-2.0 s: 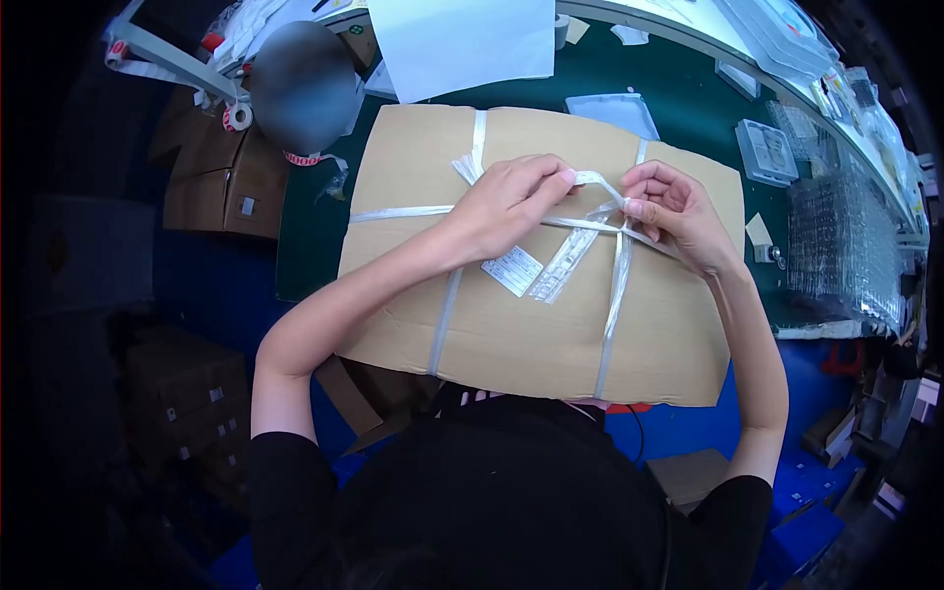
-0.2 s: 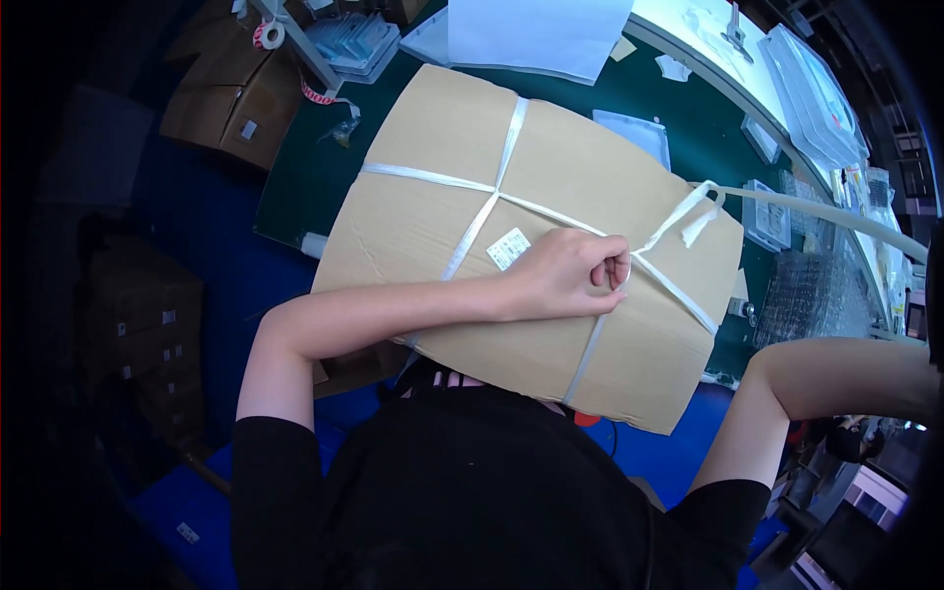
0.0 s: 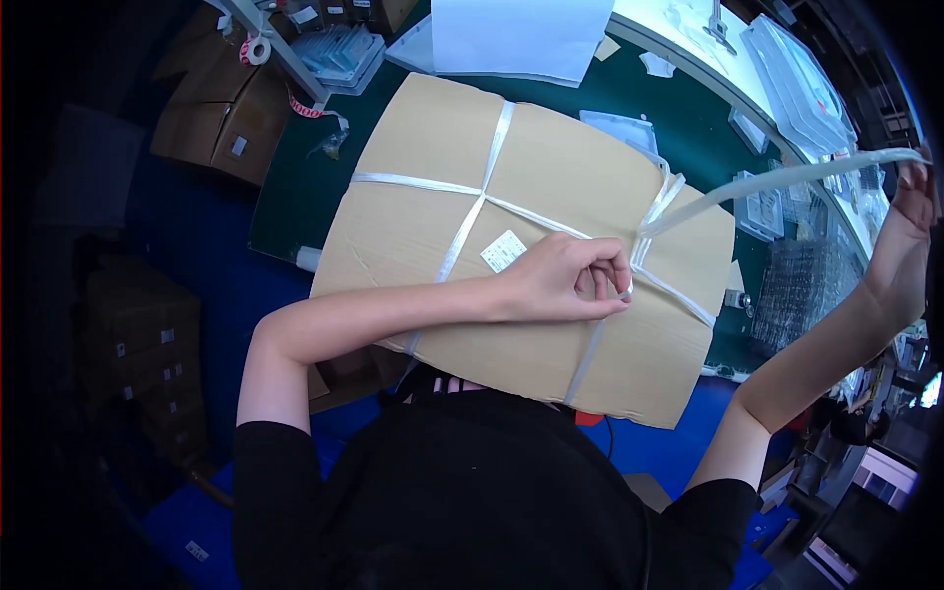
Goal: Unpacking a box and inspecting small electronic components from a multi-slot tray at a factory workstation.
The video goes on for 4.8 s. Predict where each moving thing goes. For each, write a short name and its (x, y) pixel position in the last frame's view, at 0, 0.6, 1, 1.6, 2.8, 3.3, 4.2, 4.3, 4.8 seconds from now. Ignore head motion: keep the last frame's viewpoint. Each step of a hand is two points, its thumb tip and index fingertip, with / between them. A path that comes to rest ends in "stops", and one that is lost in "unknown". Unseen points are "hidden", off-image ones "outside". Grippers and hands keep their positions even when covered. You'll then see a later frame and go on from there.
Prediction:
brown cardboard cover sheet: (524, 248) (524, 248) (524, 248) (528, 253) (516, 252) (516, 252) (570, 259) (585, 232) (602, 171)
white plastic strap: (767, 180) (669, 131) stops
white plastic strap: (590, 347) (617, 336) (730, 417) hidden hidden hidden hidden hidden hidden
knotted white plastic strap: (484, 195) (474, 198) (465, 194) (474, 190) (422, 178) (287, 300) (335, 296) stops
left hand: (614, 302)/(618, 287) (476, 206)/(457, 191) (456, 197)/(444, 196) (459, 195)/(467, 182) (364, 216)/(371, 180) (272, 278)/(273, 255) (264, 166)/(300, 152) (250, 123)/(295, 127) (238, 60)/(283, 58)

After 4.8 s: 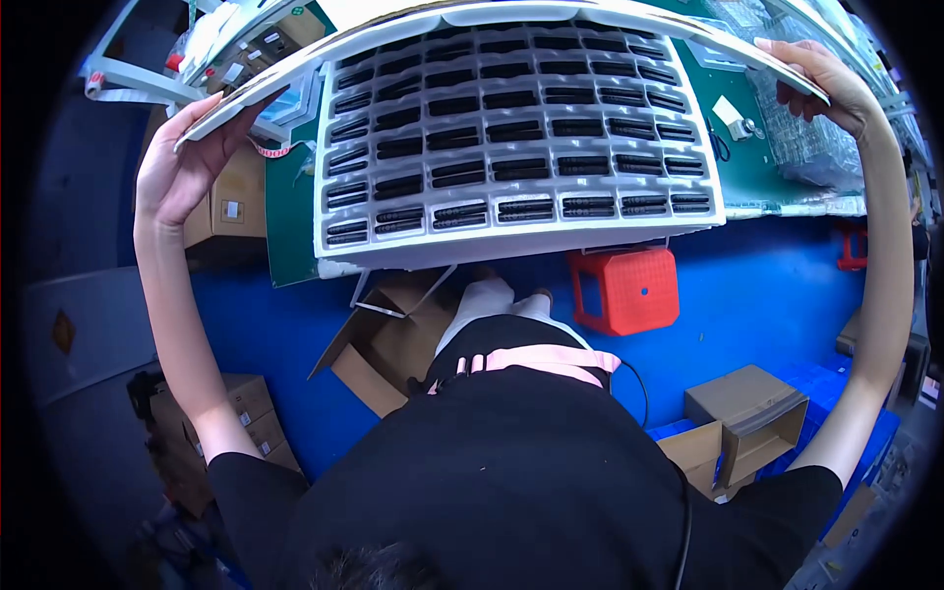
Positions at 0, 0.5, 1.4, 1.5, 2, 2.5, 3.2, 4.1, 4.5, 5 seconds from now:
brown cardboard cover sheet: (479, 9) (453, 26) (183, 282) (180, 294) (265, 219) (313, 216) (305, 187) (313, 100) stops
stack of white component trays: (509, 140) (509, 140) (509, 140) (509, 140) (509, 140) (509, 140) (509, 140) (498, 136) (474, 139) (480, 129)
left hand: (204, 98)/(236, 87) (201, 148)/(222, 125) (233, 435)/(228, 417) (237, 434)/(233, 421) (293, 328)/(294, 322) (331, 315)/(330, 317) (288, 276)/(277, 277) (322, 219)/(349, 200) (330, 250)/(369, 245) (347, 209)/(366, 212)
right hand: (754, 32)/(757, 76) (750, 38)/(746, 62) (434, 2)/(419, 22) outside/(441, 13) (622, 22)/(610, 15) (697, 96)/(696, 89) (746, 149)/(747, 144) (657, 198)/(640, 195) (618, 184)/(612, 191) (612, 173)/(598, 190)

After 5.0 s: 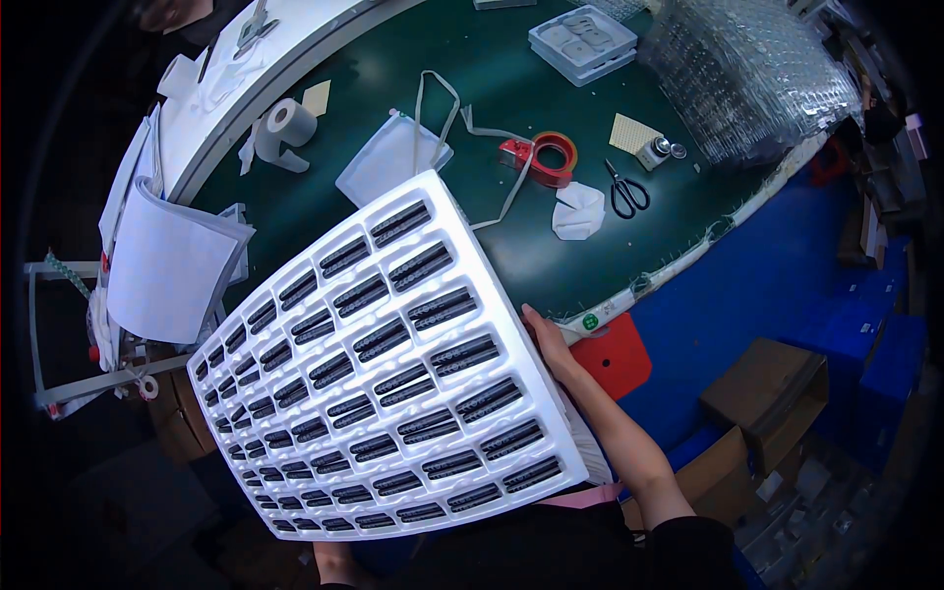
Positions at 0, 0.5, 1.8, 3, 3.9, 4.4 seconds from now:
stack of white component trays: (361, 369) (371, 364) (342, 324) (354, 331) (346, 362) hidden
red tape dispenser: (544, 156) (544, 156) (575, 157) (162, 112) (159, 151) (159, 151)
translucent plastic lid: (392, 162) (392, 162) (392, 162) (392, 162) (397, 148) (466, 121)
left hand: (304, 482)/(318, 461) (296, 471)/(315, 445) (303, 474)/(296, 446) (331, 499)/(324, 474) (297, 527)/(290, 497) unknown
right hand: (524, 313)/(518, 321) (526, 301)/(517, 317) (569, 179)/(573, 167) (163, 153)/(175, 123) (456, 143)/(468, 134) (511, 90)/(524, 96)

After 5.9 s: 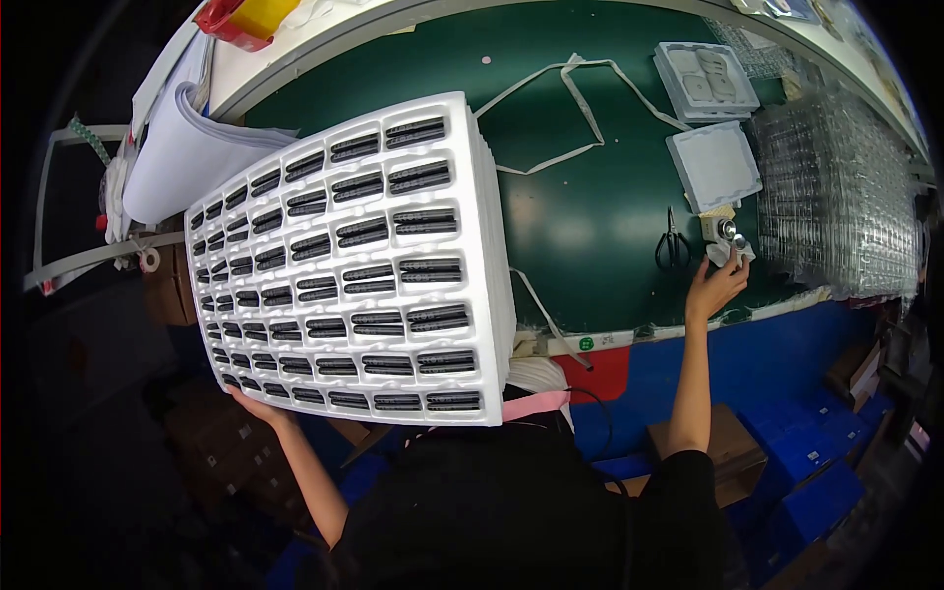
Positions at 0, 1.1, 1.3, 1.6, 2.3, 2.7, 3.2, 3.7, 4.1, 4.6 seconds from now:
stack of white component trays: (336, 263) (360, 263) (363, 257) (343, 259) (339, 257) stops
white wiping cloth: (726, 254) (742, 263) stops
sheaf of white papers: (192, 155) (192, 155) (192, 155) (192, 155) (192, 155) (192, 155) (175, 91) (160, 161) stops
left hand: (229, 387)/(233, 360) (215, 361)/(214, 329) (225, 357)/(223, 325) (232, 360)/(225, 325) (191, 354)/(174, 313) (202, 214)/(194, 188) (123, 142)/(148, 112) (137, 158)/(147, 130) (205, 346)/(205, 325) (230, 363)/(229, 360)
right hand: (720, 259)/(734, 251) (570, 320)/(542, 269) (557, 311)/(548, 272) (575, 307)/(573, 266) (564, 304)/(565, 261) (557, 305)/(553, 261) (550, 309)/(545, 263) (555, 314)/(552, 270) (588, 300)/(580, 263) (484, 355)/(518, 306)

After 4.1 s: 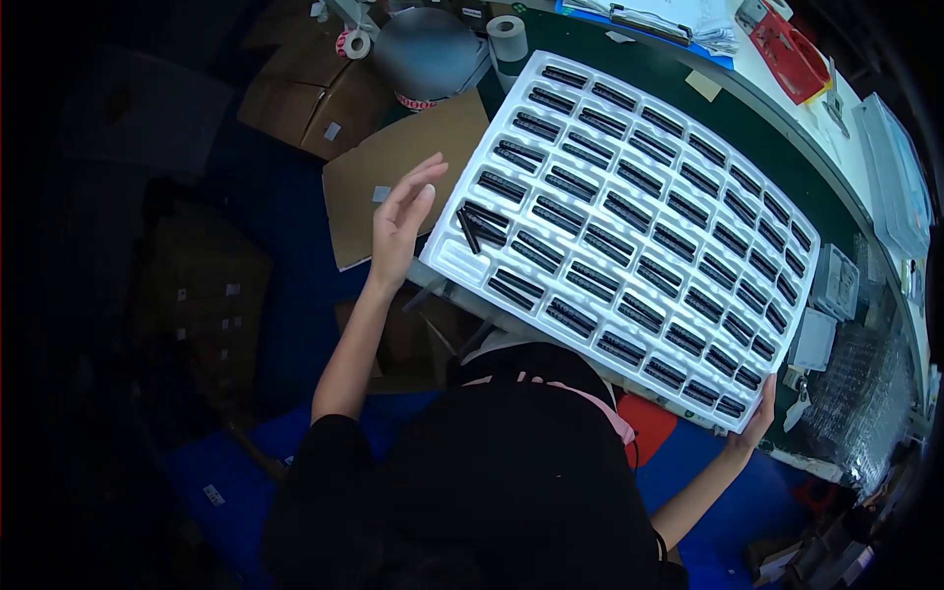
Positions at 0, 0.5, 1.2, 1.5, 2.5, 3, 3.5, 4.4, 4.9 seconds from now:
slim black component: (469, 232) (469, 243) (464, 262) stops
slim black component: (485, 232) (485, 232) (471, 235) (462, 251) stops
left hand: (433, 192)/(447, 170) (465, 239)/(469, 234) (453, 271)/(460, 267) (463, 224)/(467, 219) (465, 208)/(466, 206) (477, 212)/(463, 207) (479, 210)/(464, 204) (450, 260)/(456, 239) (435, 217)/(443, 186)
right hand: (769, 380)/(764, 355) (796, 383)/(817, 366) (514, 250)/(513, 241) (502, 271)/(497, 266) (516, 224)/(515, 220) (518, 229)/(523, 232) (507, 237)/(512, 235) (520, 285)/(524, 283) (803, 421)/(803, 393)

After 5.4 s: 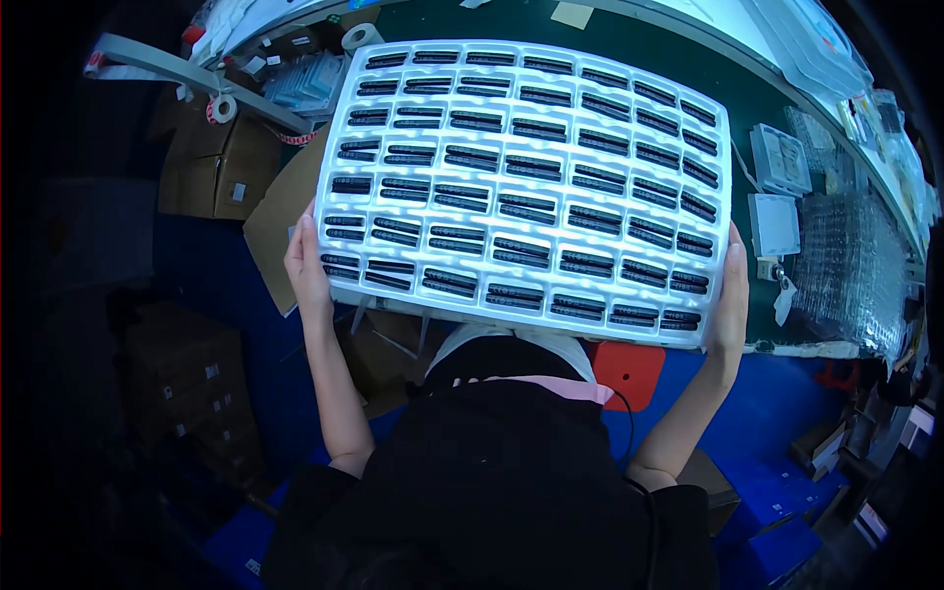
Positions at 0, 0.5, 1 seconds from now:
right hand: (745, 248)/(730, 226) (727, 264)/(710, 232) (717, 264)/(693, 238)

